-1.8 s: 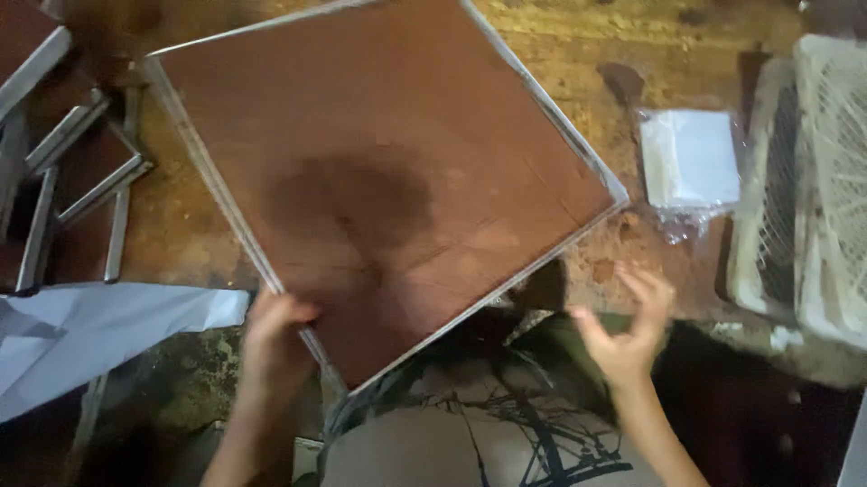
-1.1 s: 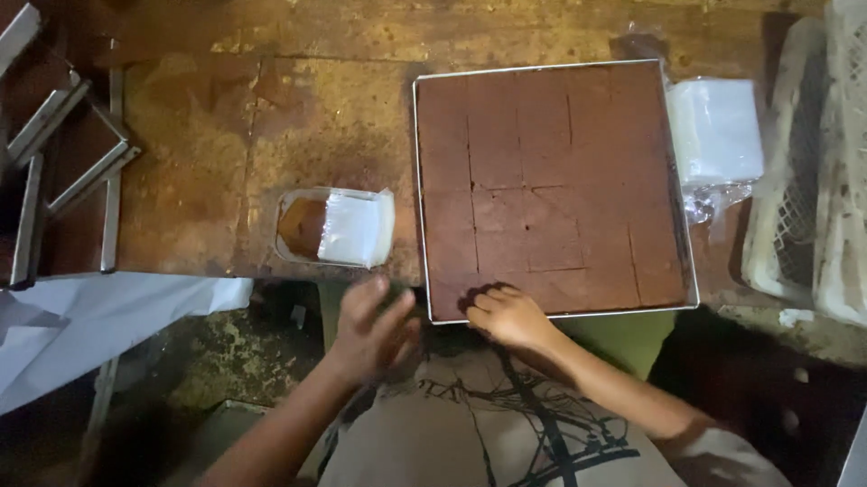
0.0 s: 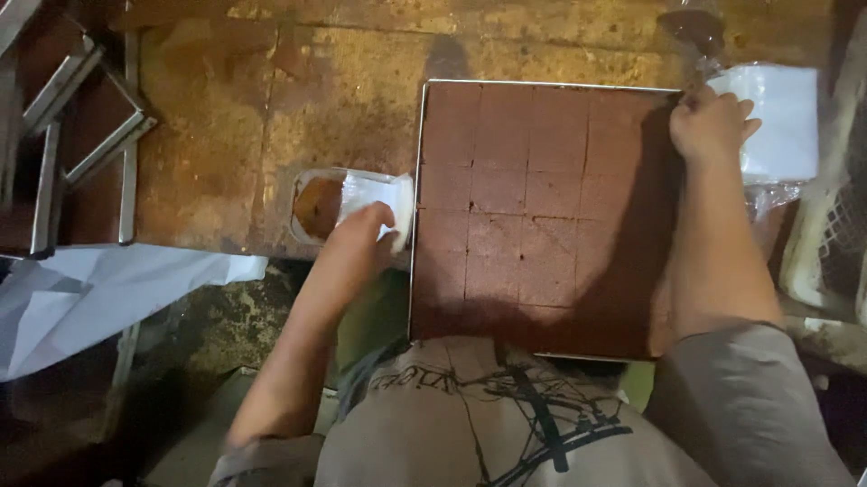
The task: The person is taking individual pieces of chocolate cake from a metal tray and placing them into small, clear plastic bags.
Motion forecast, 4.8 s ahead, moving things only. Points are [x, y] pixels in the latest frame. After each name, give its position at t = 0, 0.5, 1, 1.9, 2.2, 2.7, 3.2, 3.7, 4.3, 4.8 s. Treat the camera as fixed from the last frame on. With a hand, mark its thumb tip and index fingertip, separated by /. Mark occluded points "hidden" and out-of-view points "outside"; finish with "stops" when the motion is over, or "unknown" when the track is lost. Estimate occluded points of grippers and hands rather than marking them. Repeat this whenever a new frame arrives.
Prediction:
chocolate cake slice: [633, 118] [593, 128] [537, 216] hidden hidden hidden hidden hidden hidden hidden
chocolate cake slice: hidden hidden [654, 122] [504, 215] [549, 130] hidden hidden hidden hidden hidden
chocolate cake slice: hidden hidden [621, 101] [621, 101] [621, 101] [606, 107] [464, 234] [558, 196] hidden hidden
small clear plastic bag: hidden [389, 181] [532, 240] [465, 195] [513, 135] hidden hidden hidden hidden hidden
small clear plastic bag: hidden hidden hidden hidden hidden [399, 194] [435, 208] [556, 213] hidden hidden
left hand: [394, 239]/[387, 227] [402, 225]/[416, 204] [457, 229]/[465, 217] [466, 245]/[503, 212] [393, 238]/[404, 215] [407, 228]/[421, 205] [456, 250]/[475, 202] [438, 235]/[454, 211] [395, 236]/[394, 236] [390, 250]/[398, 240]
right hand: [693, 113]/[685, 106] [596, 133]/[609, 117] [544, 215]/[509, 202] [485, 220]/[501, 208] [562, 144]/[565, 105] [586, 117]/[616, 93] [485, 257]/[474, 247] [580, 200]/[534, 187] [735, 16]/[735, 51] [620, 49]/[625, 36]

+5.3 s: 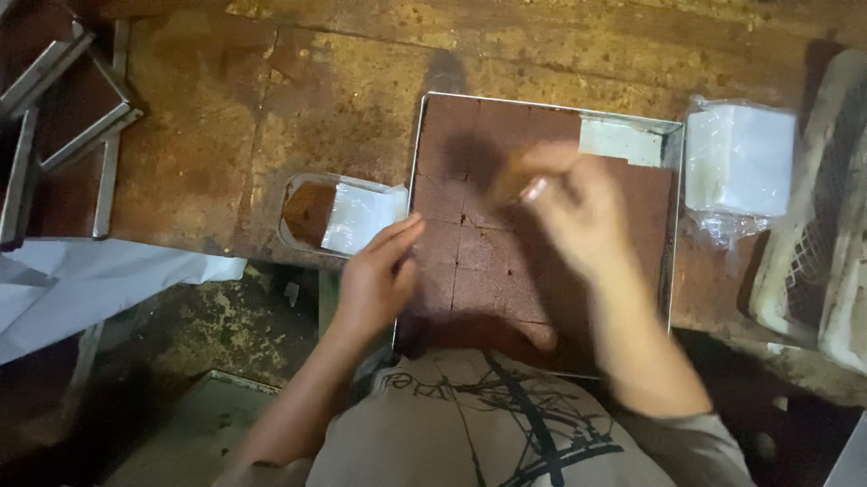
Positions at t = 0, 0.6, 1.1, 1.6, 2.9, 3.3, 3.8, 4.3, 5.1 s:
chocolate cake slice: [562, 126] [527, 146] [494, 166] [552, 287] hidden hidden hidden hidden hidden
chocolate cake slice: hidden hidden [544, 140] [544, 140] [500, 148] hidden hidden hidden hidden
chocolate cake slice: hidden hidden [512, 119] [512, 119] [512, 119] [526, 111] [441, 244] [464, 172] hidden
chocolate cake slice: hidden hidden hidden hidden hidden hidden [495, 137] [495, 137] [427, 230]
small clear plastic bag: [393, 216] [460, 47] hidden hidden hidden hidden hidden hidden hidden
small clear plastic bag: hidden hidden [387, 210] [531, 277] hidden hidden hidden hidden hidden
small clear plastic bag: hidden hidden hidden hidden hidden [359, 225] [411, 213] [441, 172] hidden
left hand: [406, 261]/[421, 228] [377, 256]/[383, 244] [389, 249]/[405, 217] [435, 251]/[446, 243] [391, 245]/[391, 230] [382, 240]/[371, 239] [419, 256]/[443, 205] [390, 241]/[384, 218] [407, 242]/[427, 193]
right hand: [526, 186]/[525, 161] [600, 128]/[610, 86] [492, 184]/[495, 167] [536, 271]/[504, 262] [520, 169]/[491, 147] [503, 121]/[525, 114] [464, 266]/[438, 247] [487, 188]/[461, 166] [458, 260]/[421, 230]

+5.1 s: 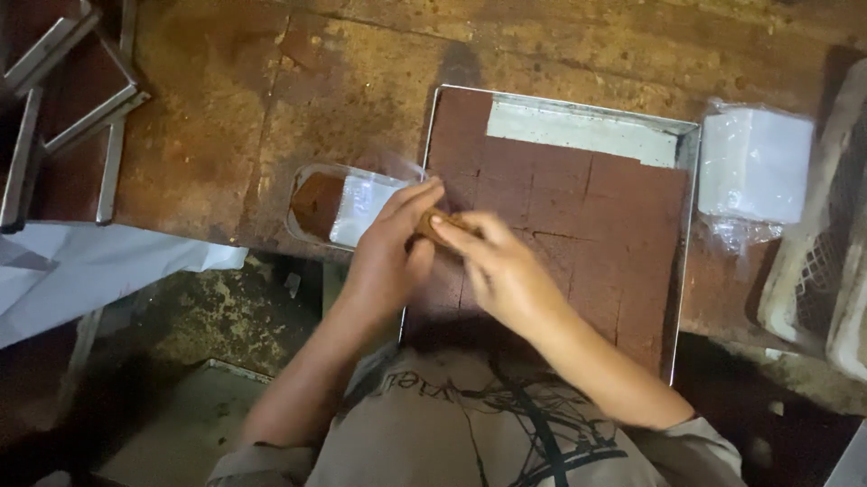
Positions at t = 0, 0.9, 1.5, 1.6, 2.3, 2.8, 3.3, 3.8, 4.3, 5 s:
chocolate cake slice: [474, 106] [483, 113] [436, 220] [460, 220] hidden hidden hidden hidden hidden hidden
chocolate cake slice: [452, 119] [452, 119] [452, 119] [452, 119] [447, 85] [466, 218] hidden hidden hidden hidden
chocolate cake slice: hidden hidden [463, 142] [463, 142] [463, 142] [463, 142] [463, 142] [478, 162] [489, 243] hidden
small clear plastic bag: hidden [372, 215] [391, 169] [439, 209] hidden hidden hidden hidden hidden hidden
small clear plastic bag: hidden hidden hidden hidden [371, 213] [444, 197] hidden hidden hidden hidden
small clear plastic bag: hidden hidden hidden hidden hidden hidden [376, 219] [393, 199] [425, 191] hidden
left hand: [418, 238]/[441, 189] [379, 237]/[386, 228] [427, 239]/[444, 184] [465, 276]/[495, 236] [383, 242]/[394, 218] [477, 269]/[502, 237] [392, 235]/[389, 241] [397, 242]/[417, 206] [435, 243]/[448, 177] [396, 237]/[383, 248]
right hand: [469, 258]/[434, 226] [464, 118]/[492, 111] [454, 237]/[432, 210] [469, 242]/[452, 226] [453, 98]/[450, 80] [461, 222]/[452, 172] [453, 143]/[465, 126] [502, 190]/[521, 144] [489, 260]/[474, 243] [496, 111]/[511, 37]

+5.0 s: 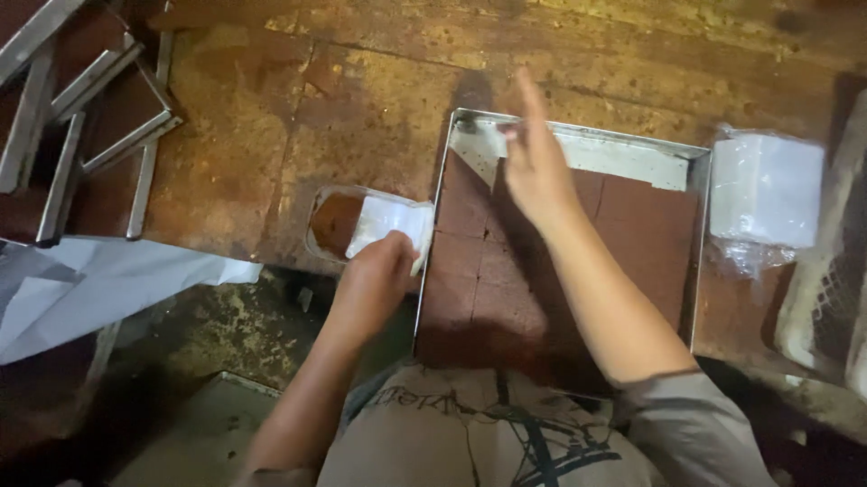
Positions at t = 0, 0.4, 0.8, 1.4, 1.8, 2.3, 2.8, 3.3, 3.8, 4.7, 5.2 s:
chocolate cake slice: [463, 180] [478, 153] [488, 245] hidden hidden hidden hidden hidden hidden hidden hidden
chocolate cake slice: [471, 211] [471, 211] [471, 211] [471, 211] [482, 193] [485, 246] [498, 275] hidden hidden hidden hidden
chocolate cake slice: hidden hidden hidden [459, 211] [459, 211] [459, 211] [459, 211] [453, 201] [452, 258] hidden hidden
small clear plastic bag: hidden [394, 219] [460, 227] hidden hidden hidden hidden hidden hidden hidden hidden
small clear plastic bag: hidden hidden hidden [388, 239] [408, 225] [450, 234] [487, 283] hidden hidden hidden hidden
small clear plastic bag: hidden hidden hidden hidden hidden hidden hidden [395, 242] [413, 212] hidden hidden
left hand: [411, 255]/[399, 266] [405, 257]/[419, 236] [476, 279]/[508, 261] [406, 256]/[408, 257] [418, 255]/[430, 241] [446, 278]/[472, 238] [459, 306]/[472, 281] [405, 273]/[418, 258] [425, 267]/[448, 220] [420, 263]/[409, 257] [423, 276]/[422, 275]
right hand: [511, 138]/[526, 69] [482, 163]/[480, 129] [489, 265]/[489, 252] [476, 221]/[475, 195] [487, 216]/[501, 170] [481, 257]/[497, 241] [512, 277]/[463, 264] [442, 234]/[460, 168] [476, 286]/[441, 238] [463, 244]/[478, 209] [447, 268]/[466, 228]

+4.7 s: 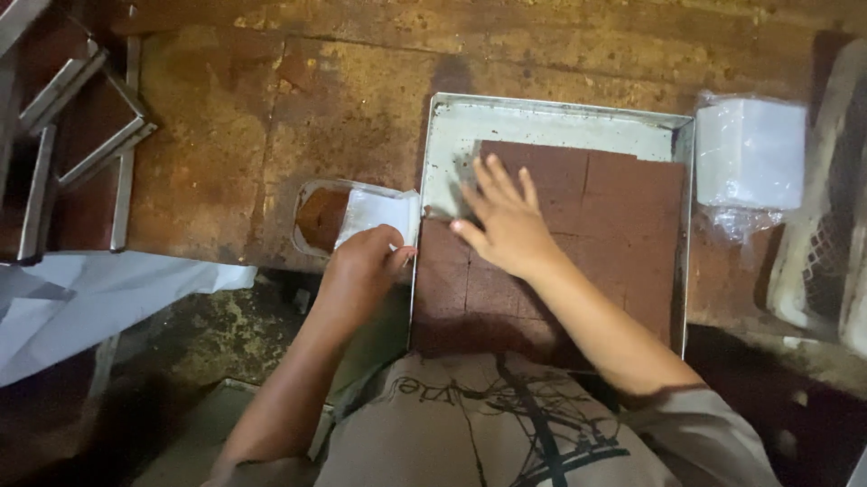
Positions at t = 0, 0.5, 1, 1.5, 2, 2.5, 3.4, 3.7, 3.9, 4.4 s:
chocolate cake slice: [450, 235] [450, 235] [486, 219] [494, 244] hidden hidden hidden hidden hidden hidden
chocolate cake slice: [433, 249] [433, 249] [461, 242] [447, 235] [433, 228] [438, 245] hidden hidden hidden hidden
chocolate cake slice: hidden hidden hidden hidden hidden hidden [447, 272] [470, 223] [437, 241] hidden
small clear plastic bag: hidden [386, 239] [407, 238] [453, 245] hidden hidden hidden hidden hidden hidden
small clear plastic bag: hidden hidden hidden hidden [374, 228] [402, 214] hidden hidden hidden hidden
small clear plastic bag: hidden hidden hidden hidden hidden hidden [378, 222] [386, 210] [401, 213] hidden
left hand: [409, 251]/[397, 245] [412, 263]/[410, 261] [426, 266]/[438, 253] [469, 307]/[504, 278] [393, 241]/[393, 237] [421, 261]/[433, 212] [390, 245]/[399, 235] [388, 243]/[408, 211] [414, 257]/[429, 205] [402, 255]/[398, 245]
right hand: [450, 227]/[463, 192] [437, 253]/[453, 212] [480, 238]/[505, 209] [489, 256]/[482, 228] [412, 250]/[434, 208] [457, 264]/[437, 234] [444, 301]/[455, 269] [463, 241]/[495, 208] [456, 268]/[429, 238] [491, 196]/[490, 148]

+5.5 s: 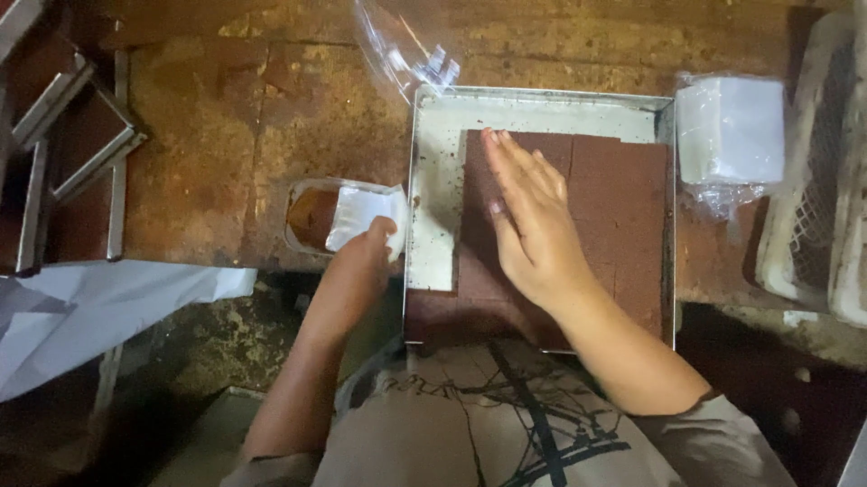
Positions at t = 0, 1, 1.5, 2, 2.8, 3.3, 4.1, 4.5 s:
chocolate cake slice: [439, 306] [439, 253] hidden hidden hidden hidden hidden hidden
chocolate cake slice: [420, 325] [420, 325] [420, 325] [416, 317] [506, 259] hidden hidden hidden
chocolate cake slice: [481, 152] [481, 152] [481, 152] [481, 152] [481, 152] [481, 152] [454, 243] hidden
small clear plastic bag: hidden hidden hidden [365, 214] [495, 259] hidden hidden hidden
small clear plastic bag: hidden hidden hidden hidden hidden [366, 229] [413, 215] [443, 65]
left hand: [399, 238]/[388, 225] [419, 269]/[435, 219] [391, 243]/[389, 230] [381, 221]/[374, 221] [436, 242]/[453, 224] [382, 250]/[387, 238] [422, 252]/[446, 207] [403, 236]/[401, 217]
right hand: [501, 204]/[490, 137] [463, 274]/[439, 254] [514, 192]/[529, 143] [421, 346]/[423, 326] [507, 251]/[476, 237] [490, 164]/[498, 135] [458, 261]/[438, 238] [532, 203]/[517, 135]

